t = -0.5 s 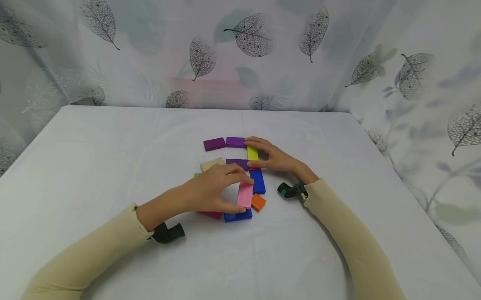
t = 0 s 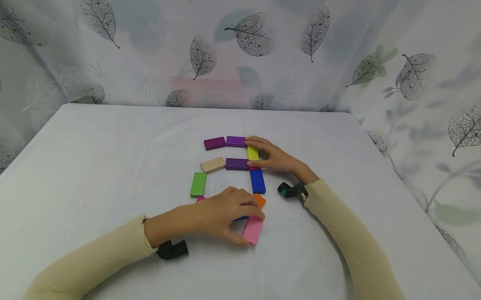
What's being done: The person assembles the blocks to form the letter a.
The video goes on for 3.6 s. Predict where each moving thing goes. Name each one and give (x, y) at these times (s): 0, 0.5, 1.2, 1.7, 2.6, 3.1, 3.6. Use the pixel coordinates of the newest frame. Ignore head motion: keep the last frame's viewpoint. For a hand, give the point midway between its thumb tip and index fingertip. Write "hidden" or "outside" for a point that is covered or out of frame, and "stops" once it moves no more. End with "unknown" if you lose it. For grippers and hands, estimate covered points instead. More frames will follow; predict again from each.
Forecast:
light pink rectangular block: (253, 230) (250, 246) (259, 249) (273, 227) (274, 214) stops
left hand: (258, 232) (255, 246) (263, 248) (272, 228) (274, 215) (266, 208) (265, 208)

